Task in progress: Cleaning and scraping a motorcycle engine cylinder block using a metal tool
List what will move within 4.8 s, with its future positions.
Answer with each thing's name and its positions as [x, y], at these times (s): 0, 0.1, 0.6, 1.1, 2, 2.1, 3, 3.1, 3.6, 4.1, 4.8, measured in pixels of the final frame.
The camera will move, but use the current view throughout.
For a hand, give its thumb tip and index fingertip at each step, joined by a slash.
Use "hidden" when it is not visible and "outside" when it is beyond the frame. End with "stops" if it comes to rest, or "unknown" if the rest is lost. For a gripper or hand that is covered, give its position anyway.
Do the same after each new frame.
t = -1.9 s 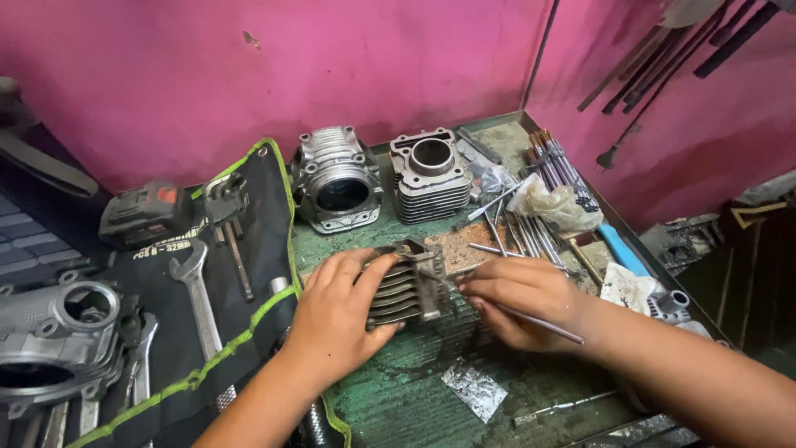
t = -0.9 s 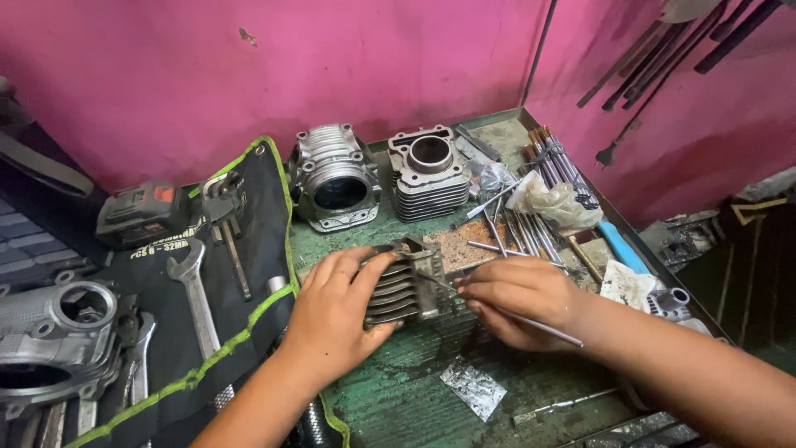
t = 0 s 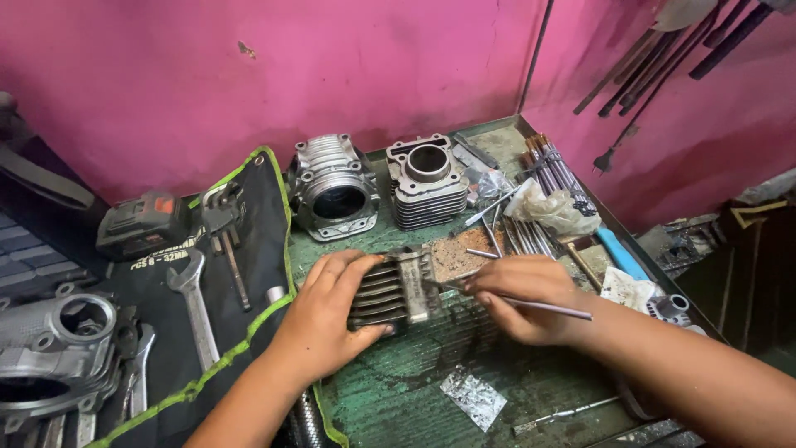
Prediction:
thin silver-handled brush tool: [512, 301] [516, 298] [509, 295] [513, 339] [503, 314] [502, 313] [510, 329] [513, 327] [498, 333] [508, 348] [510, 347]
left hand: [390, 332]/[379, 260] [389, 330]/[376, 258] [385, 328]/[373, 258] [385, 324]/[371, 254] [398, 336]/[371, 249] [396, 336]/[371, 248] [374, 339]/[374, 249] [374, 339]/[374, 248] [377, 341]/[375, 252] [389, 346]/[389, 263] [389, 349]/[397, 268]
right hand: [483, 297]/[469, 291] [485, 296]/[479, 302] [481, 293]/[473, 288] [473, 344]/[450, 320] [465, 312]/[446, 294] [469, 310]/[448, 296] [477, 323]/[462, 327] [481, 323]/[463, 321] [457, 325]/[443, 323] [476, 331]/[463, 345] [476, 331]/[461, 333]

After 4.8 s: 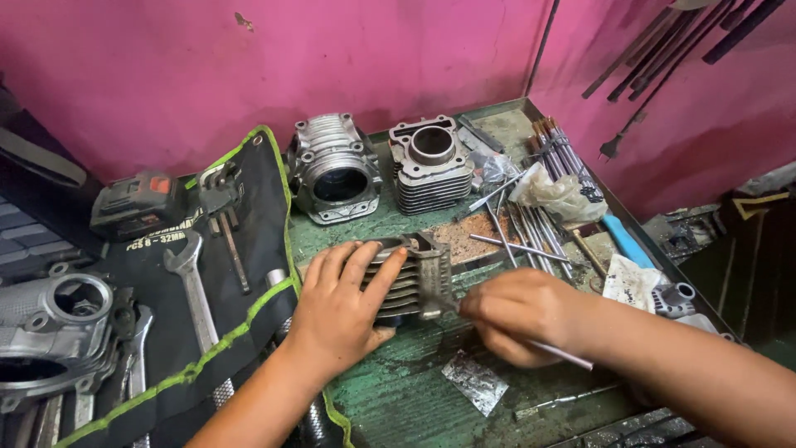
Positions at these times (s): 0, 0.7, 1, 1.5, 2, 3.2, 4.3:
thin silver-handled brush tool: [516, 333] [510, 339] [537, 300] [522, 303] [537, 308] [527, 314] [515, 294]
left hand: [390, 334]/[400, 252] [389, 332]/[393, 249] [391, 336]/[400, 255] [393, 336]/[400, 255] [392, 336]/[401, 255] [397, 340]/[405, 261] [413, 338]/[377, 250]
right hand: [481, 317]/[465, 319] [475, 326]/[462, 328] [512, 288]/[491, 278] [496, 293]/[477, 282] [513, 289]/[497, 279] [502, 306]/[483, 292] [485, 295]/[474, 279]

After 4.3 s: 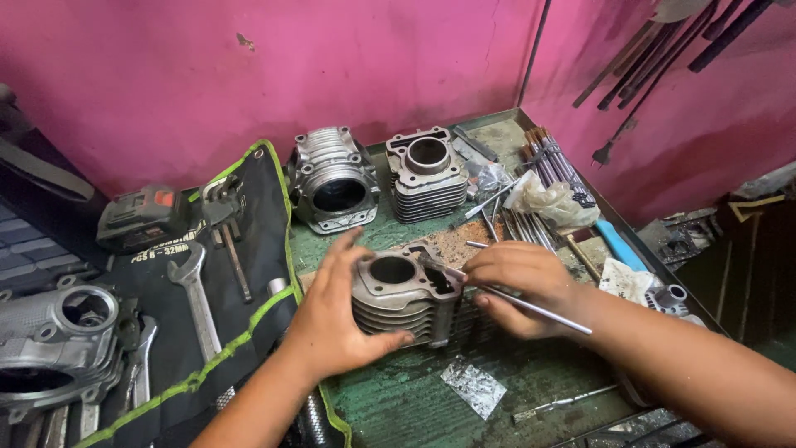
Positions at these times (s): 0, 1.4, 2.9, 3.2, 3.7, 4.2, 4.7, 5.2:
dirty finned engine cylinder block: [403, 295] [376, 277] [382, 271] stops
thin silver-handled brush tool: [507, 296] [487, 314] [498, 331] [497, 332] [493, 333] [504, 309] [502, 295] [500, 294]
left hand: [412, 342]/[375, 257] [402, 307]/[350, 228] [408, 306]/[358, 226] [408, 307]/[360, 227] stops
right hand: [479, 297]/[468, 282] [458, 306]/[445, 298] [466, 328]/[473, 318] [472, 323]/[488, 325] [474, 330]/[490, 326] [471, 309]/[461, 306] [468, 288]/[471, 293] [465, 288]/[461, 289]

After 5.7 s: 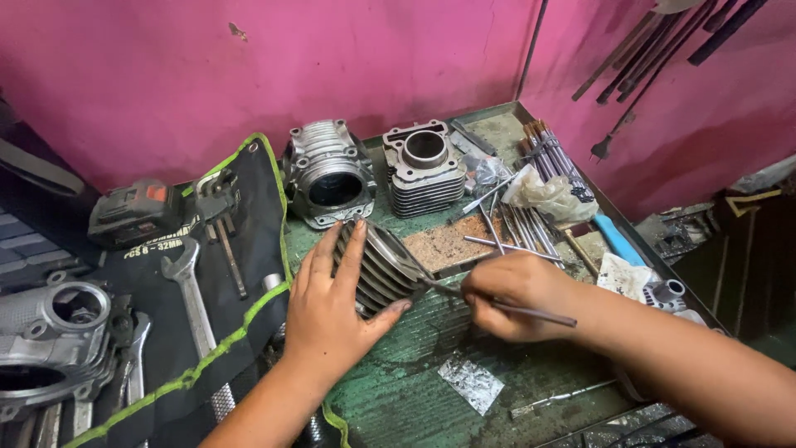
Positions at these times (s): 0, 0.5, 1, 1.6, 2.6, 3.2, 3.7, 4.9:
dirty finned engine cylinder block: [379, 269] [381, 268] [381, 268] [406, 255] [417, 246] [428, 238] [414, 247] [425, 264]
thin silver-handled brush tool: [498, 304] [497, 307] [503, 318] [502, 252] [501, 235] [518, 231] [513, 246] [501, 226]
left hand: [405, 303]/[360, 225] [404, 304]/[359, 225] [404, 303]/[352, 224] [401, 302]/[370, 225] [383, 228]/[388, 246] [434, 267]/[425, 243] [429, 285]/[415, 256] [385, 264]/[356, 239]
right hand: [470, 300]/[472, 304] [467, 298]/[457, 298] [476, 304]/[488, 311] [466, 234]/[453, 211] [460, 219]/[446, 228] [486, 207]/[470, 219] [481, 231]/[475, 214] [473, 213]/[454, 210]

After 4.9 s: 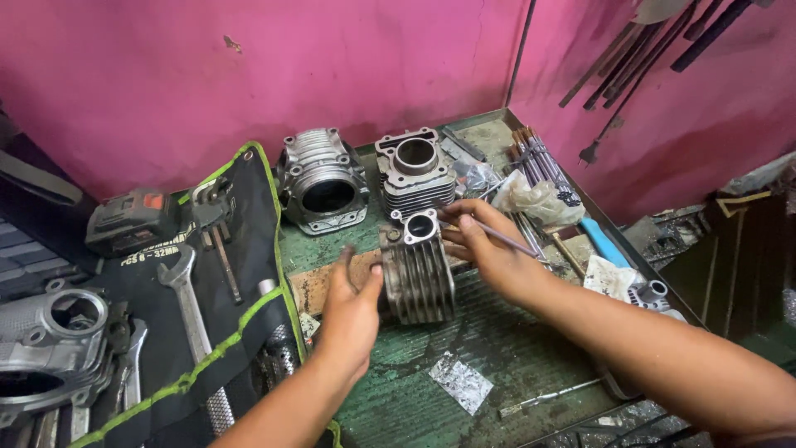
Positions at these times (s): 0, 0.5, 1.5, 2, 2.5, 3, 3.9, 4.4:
dirty finned engine cylinder block: [415, 268] [422, 273] [423, 292] [414, 290] stops
thin silver-handled brush tool: [489, 230] [474, 243] [523, 225] [508, 231] [491, 230] [480, 224] [490, 228] [477, 235]
left hand: [377, 268]/[349, 244] [459, 353]/[414, 302] [446, 343]/[388, 275] [454, 353]/[410, 251] [437, 337]/[411, 249] [437, 337]/[415, 250] [442, 337]/[397, 291] [439, 333]/[400, 292]
right hand: [461, 218]/[444, 215] [446, 231]/[430, 227] [525, 212]/[473, 229] [458, 255]/[464, 259] [442, 266]/[452, 272] [438, 251]/[450, 260] [441, 258]/[457, 267] [440, 258]/[456, 268]

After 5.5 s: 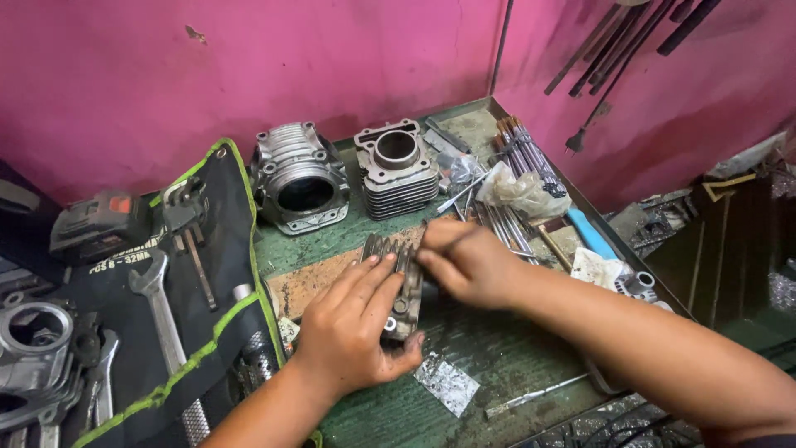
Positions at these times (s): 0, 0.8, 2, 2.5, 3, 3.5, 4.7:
thin silver-handled brush tool: [455, 241] [455, 251] [458, 203] [468, 195] [460, 230] [459, 233] [460, 219]
left hand: [418, 331]/[401, 277] [405, 320]/[394, 263] [402, 318]/[389, 262] [403, 317]/[389, 262] stops
right hand: [420, 254]/[441, 265] [418, 270]/[431, 279] [422, 241]/[439, 254] [421, 241]/[439, 252] [418, 256]/[437, 271] [417, 263]/[440, 274] [419, 255]/[440, 266]

